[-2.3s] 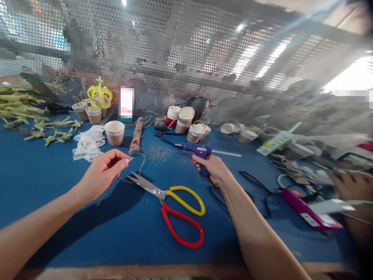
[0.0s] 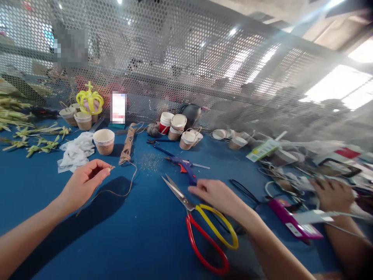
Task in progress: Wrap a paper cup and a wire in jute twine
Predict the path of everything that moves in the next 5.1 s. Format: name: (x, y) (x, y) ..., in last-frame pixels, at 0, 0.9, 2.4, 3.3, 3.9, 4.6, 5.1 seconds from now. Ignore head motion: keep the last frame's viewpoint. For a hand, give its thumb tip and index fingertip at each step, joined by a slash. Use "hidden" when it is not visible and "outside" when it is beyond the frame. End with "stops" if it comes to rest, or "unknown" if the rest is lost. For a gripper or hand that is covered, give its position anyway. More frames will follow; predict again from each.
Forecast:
blue hot glue gun: (185, 166) (190, 158) stops
red and yellow scissors: (194, 213) (194, 213) (194, 213) (192, 208) (207, 198) (202, 201) (202, 201)
right hand: (189, 186)/(200, 193) (193, 168)/(195, 169) (176, 150)/(179, 152) (181, 198)/(186, 196) (190, 182)/(190, 178) (178, 171)/(173, 170) (154, 169)/(154, 167)

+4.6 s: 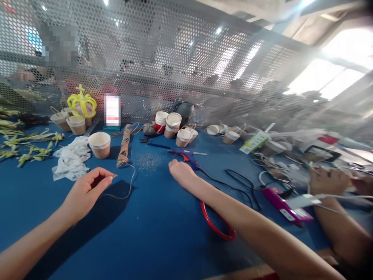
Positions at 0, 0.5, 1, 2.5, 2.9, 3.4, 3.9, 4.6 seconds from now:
thin wire: (96, 198) (97, 197) (97, 195) (99, 191) stops
right hand: (176, 170)/(171, 169) (153, 169)/(152, 167) (153, 167)/(153, 167) (153, 164)/(150, 165) (155, 173)/(154, 177) (139, 186)/(144, 168) (133, 163)/(140, 152) (136, 160)/(139, 151)

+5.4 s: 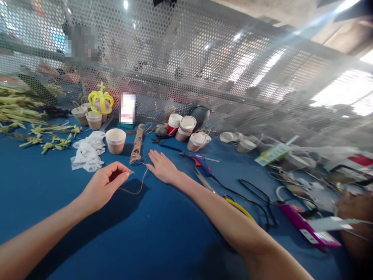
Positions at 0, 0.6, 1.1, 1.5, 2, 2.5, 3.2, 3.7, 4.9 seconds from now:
right hand: (148, 166)/(149, 155) (149, 161)/(146, 153) (171, 172)/(164, 166) (163, 187)/(160, 174) (152, 193)/(157, 175) (157, 174)/(162, 162) (154, 174)/(156, 161) (157, 175)/(165, 163) (161, 177)/(159, 175)

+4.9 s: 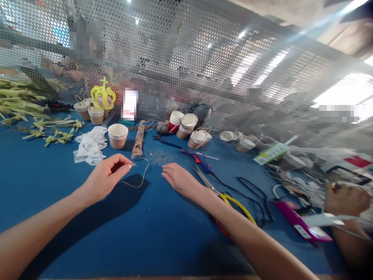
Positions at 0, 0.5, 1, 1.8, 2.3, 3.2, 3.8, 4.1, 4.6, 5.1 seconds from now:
thin wire: (119, 178) (119, 176) (119, 176) (119, 179) (119, 178) (121, 180) (133, 175) (133, 176) (134, 178) (136, 179)
left hand: (132, 165)/(131, 168) (130, 165)/(130, 167) (130, 165)/(130, 166) (132, 168)/(131, 169) (132, 167)/(131, 169) (133, 168)/(133, 170) (137, 173)/(137, 177) (137, 173)/(135, 175) (137, 175)/(133, 177) (138, 177)/(134, 179)
right hand: (161, 172)/(160, 171) (162, 166)/(152, 162) (159, 163)/(154, 162) (170, 167)/(167, 167) (168, 168)/(167, 169) (216, 173)/(205, 169) (149, 175)/(137, 172) (149, 176)/(137, 173) stops

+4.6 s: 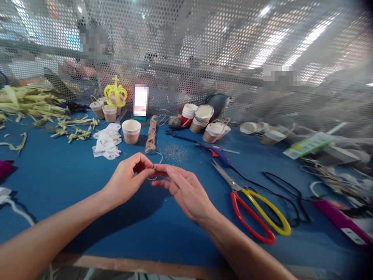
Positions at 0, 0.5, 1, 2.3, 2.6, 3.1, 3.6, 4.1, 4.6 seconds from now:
thin wire: (152, 170) (153, 171) (143, 188) (165, 173) (160, 182) (159, 182) (167, 169) stops
jute twine strand: (156, 177) (157, 175) (161, 165) (166, 166) (165, 171) (168, 163) (166, 162) (165, 162) (163, 165)
left hand: (153, 168)/(150, 170) (155, 170)/(151, 172) (162, 170)/(154, 176) (170, 168)/(164, 169) (167, 167)/(163, 166) (177, 169)/(170, 178) (168, 169)/(165, 177) (167, 171)/(164, 178) (165, 175)/(164, 179)
right hand: (168, 167)/(156, 167) (169, 169)/(156, 168) (168, 170)/(155, 168) (172, 166)/(168, 164) (180, 158)/(177, 161) (179, 158)/(174, 158) (183, 159)/(170, 157) (184, 159)/(173, 156) (174, 165)/(176, 172)

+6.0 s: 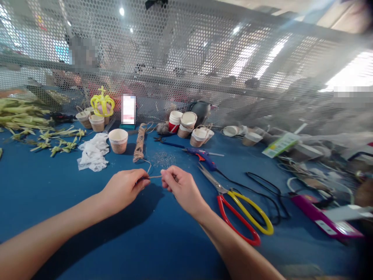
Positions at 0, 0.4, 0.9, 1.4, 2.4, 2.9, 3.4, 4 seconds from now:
thin wire: (154, 177) (154, 177) (153, 175) (153, 174) (157, 174) (155, 169) (153, 174) (156, 175)
left hand: (148, 180)/(148, 183) (146, 178)/(146, 182) (144, 175)/(144, 178) (143, 176)/(142, 179) (145, 178)/(145, 175) (142, 172)/(143, 172) (144, 176)/(145, 174) (153, 183)/(152, 188)
right hand: (161, 171)/(164, 183) (162, 167)/(165, 184) (165, 165)/(163, 177) (162, 170)/(167, 180) (168, 164)/(174, 181) (166, 168)/(169, 157) (158, 175)/(159, 177) (160, 173)/(162, 174)

